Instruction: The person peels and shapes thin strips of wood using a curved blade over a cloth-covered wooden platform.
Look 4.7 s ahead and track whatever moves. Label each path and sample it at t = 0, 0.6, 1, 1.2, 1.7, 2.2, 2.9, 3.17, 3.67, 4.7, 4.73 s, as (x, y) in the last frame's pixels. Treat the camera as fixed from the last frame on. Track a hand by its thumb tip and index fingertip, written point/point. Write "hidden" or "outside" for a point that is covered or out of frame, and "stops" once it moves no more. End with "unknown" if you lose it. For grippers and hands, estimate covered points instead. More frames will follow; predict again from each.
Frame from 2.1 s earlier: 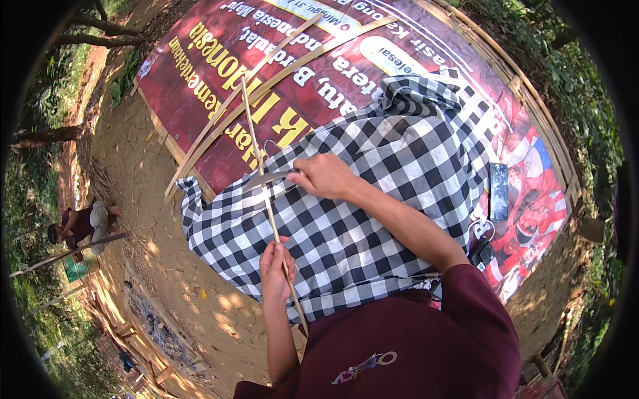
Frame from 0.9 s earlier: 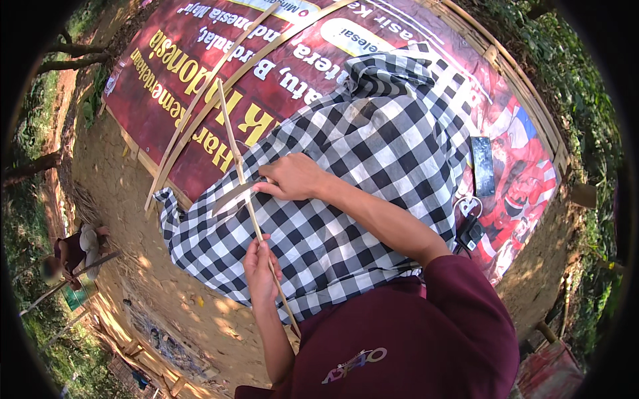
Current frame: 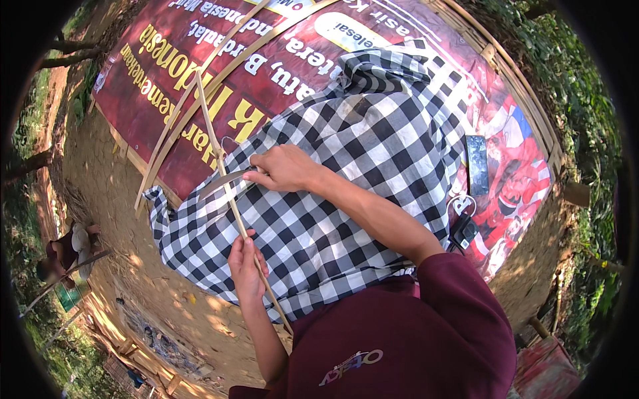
thin bamboo strip: (235, 207) (247, 207) (243, 212) (247, 214) (252, 222) (250, 219) (251, 219) (250, 224) (251, 220) (257, 219) (255, 215)
curved knife with wooden handle: (238, 175) (240, 188) (244, 163) (247, 187) (246, 160) (250, 199) (246, 168) (243, 159) (247, 169) (259, 129) (257, 129)
left hand: (247, 237)/(254, 231) (258, 232)/(264, 228) (255, 238)/(260, 232) (251, 240)/(263, 231) (255, 247)/(270, 237) (257, 253)/(269, 242) (261, 253)/(272, 242) (261, 249)/(263, 241) stops
right hand: (246, 179)/(263, 172) (248, 181)/(266, 173) (251, 172)/(270, 168) (250, 181)/(268, 174) (252, 171)/(273, 168) (254, 194)/(269, 183) (252, 170)/(271, 166) (254, 162)/(276, 160) (253, 171)/(270, 167) (256, 153)/(262, 156) (256, 154)/(262, 156)

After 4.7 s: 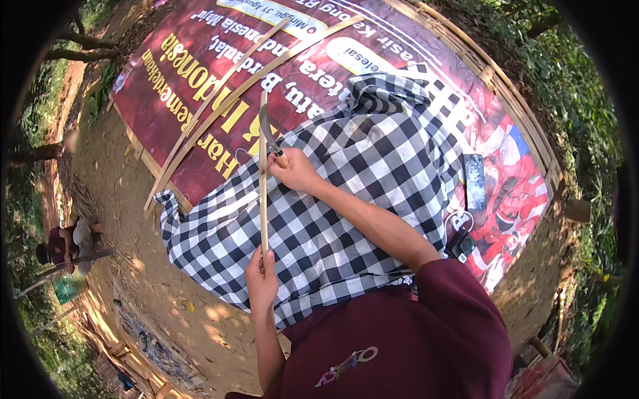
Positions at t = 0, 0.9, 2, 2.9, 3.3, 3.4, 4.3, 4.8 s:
thin bamboo strip: (264, 221) (241, 233) (285, 238) (185, 226) (199, 212) (205, 206) (210, 202) (213, 207)
curved knife with wooden handle: (272, 142) (327, 102) (295, 133) (203, 255) (212, 228) (214, 247) (223, 206) (215, 193)
left hand: (269, 251)/(269, 244) (244, 255)/(255, 249) (289, 256)/(301, 263) (211, 274)/(215, 266) (226, 273)/(231, 264) (228, 272)/(233, 264) (236, 274)/(241, 270) (241, 279)/(248, 277)
right hand: (269, 164)/(274, 167) (299, 118)/(299, 127) (283, 151)/(287, 153) (208, 257)/(222, 240) (220, 233)/(237, 220) (217, 234)/(235, 221) (226, 207)/(245, 196) (224, 200)/(246, 190)

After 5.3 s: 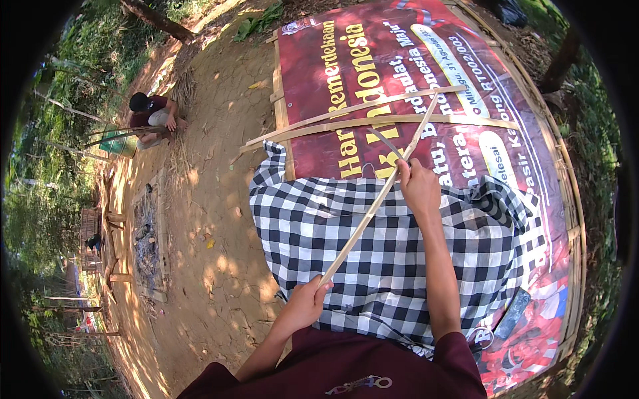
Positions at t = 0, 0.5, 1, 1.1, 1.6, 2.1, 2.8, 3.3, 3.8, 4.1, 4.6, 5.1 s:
thin bamboo strip: (365, 221) (338, 211) (344, 211) (349, 219) (367, 244) (342, 222) (339, 213) (347, 212) (354, 212) (352, 210) (359, 214) (372, 213)
curved knife with wooden handle: (394, 151) (373, 168) (354, 199) (357, 202) (416, 161) (381, 177) (371, 176) (368, 188) (375, 184) (384, 165) (376, 184) (401, 174)
left hand: (327, 283)/(330, 283) (314, 269)/(318, 271) (321, 265)/(325, 265) (326, 268)/(330, 266) (334, 287)/(338, 287) (321, 270)/(324, 273) (317, 268)/(319, 270) (320, 272)/(324, 275) (324, 274)/(328, 277) (324, 277)/(326, 280) (326, 280)/(328, 283) (340, 272)/(342, 276)
right hand: (394, 163)/(404, 174) (373, 181)/(385, 189) (358, 203)/(369, 207) (369, 196)/(378, 201) (415, 166)/(418, 177) (382, 187)/(393, 196) (372, 185)/(387, 196) (370, 192)/(387, 199) (383, 185)/(395, 192) (386, 175)/(398, 182) (389, 179)/(406, 187) (399, 181)/(412, 186)

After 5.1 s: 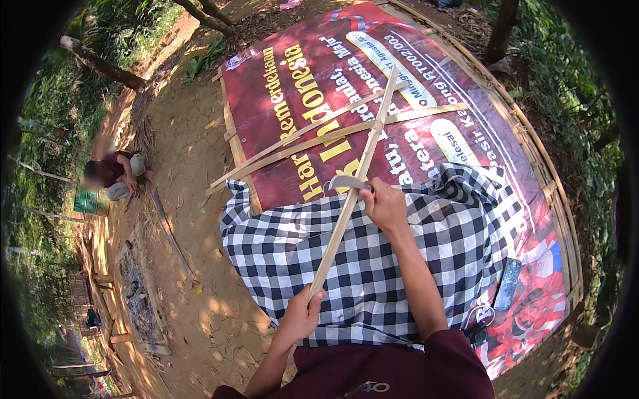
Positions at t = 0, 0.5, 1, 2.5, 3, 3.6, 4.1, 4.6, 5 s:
thin bamboo strip: (339, 227) (348, 227) (347, 231) (328, 234) (315, 234) (306, 227) (300, 226) (287, 222) (287, 223)
curved knife with wooden handle: (359, 185) (384, 164) (371, 170) (372, 161) (314, 235) (310, 250) stops
left hand: (322, 290)/(325, 293) (323, 289)/(325, 292) (316, 299)/(319, 302) (309, 296)/(311, 302) (309, 262)/(316, 273) (299, 249)/(310, 263) (296, 251)/(308, 265) (281, 249)/(297, 265) (283, 251)/(297, 262)
right hand: (359, 191)/(373, 193) (372, 175)/(386, 182) (386, 168)/(396, 177) (374, 172)/(386, 184) (320, 239)/(335, 238) (313, 256)/(330, 250) (309, 261)/(329, 254) stops

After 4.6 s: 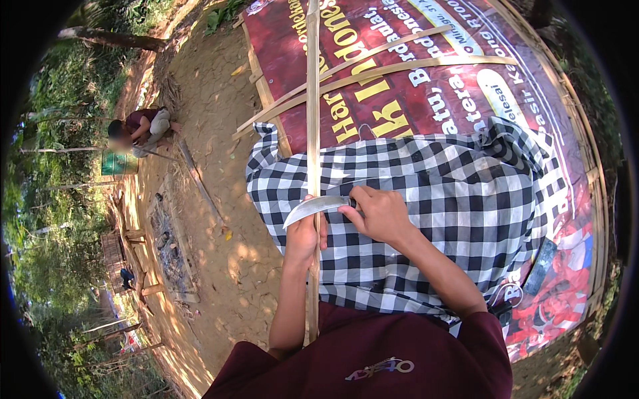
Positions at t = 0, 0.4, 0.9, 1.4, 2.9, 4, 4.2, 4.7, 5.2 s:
thin bamboo strip: (313, 168) (314, 168) (314, 165) (322, 167) (322, 159) (340, 153) (342, 154) (354, 154) (353, 160)
curved knife with wooden handle: (336, 201) (336, 203) (337, 193) (345, 185) (345, 191) (355, 191) (375, 137) (377, 163) (385, 138)
left hand: (306, 197)/(324, 216) (309, 199)/(324, 213) (308, 195)/(323, 202) (316, 223)/(324, 235) (319, 229)/(327, 241) (333, 232)/(339, 241) (332, 233)/(340, 241) (340, 238)/(346, 249) (340, 239)/(346, 246)
right hand: (341, 210)/(358, 202) (337, 212)/(359, 206) (337, 204)/(363, 198) (345, 195)/(368, 192) (348, 192)/(369, 185) (354, 194)/(374, 182) (371, 158)/(390, 159) (373, 168)/(393, 164) (381, 151)/(399, 152)

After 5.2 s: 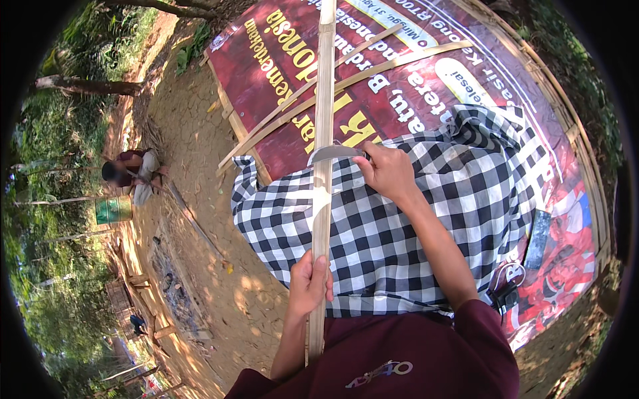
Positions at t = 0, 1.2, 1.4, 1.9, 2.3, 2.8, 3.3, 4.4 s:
thin bamboo strip: (323, 180) (322, 176) (326, 174) (314, 175) (319, 172) (313, 172) (326, 172) (306, 169)
curved knife with wooden handle: (349, 152) (347, 149) (366, 139) (358, 149) (350, 156) (344, 158) (360, 157) (332, 179)
left hand: (323, 256)/(331, 261) (323, 245)/(329, 253) (326, 247)/(331, 255) (318, 243)/(325, 249) (322, 245)/(328, 249) (318, 249)/(324, 256) (322, 257)/(329, 270) (307, 264)/(314, 280)
right hand: (347, 165)/(366, 162) (357, 148)/(350, 176) (385, 133)/(359, 164) (368, 147)/(349, 183) (359, 155)/(347, 192) (350, 165)/(364, 164) (358, 164)/(375, 153) (336, 178)/(350, 174)

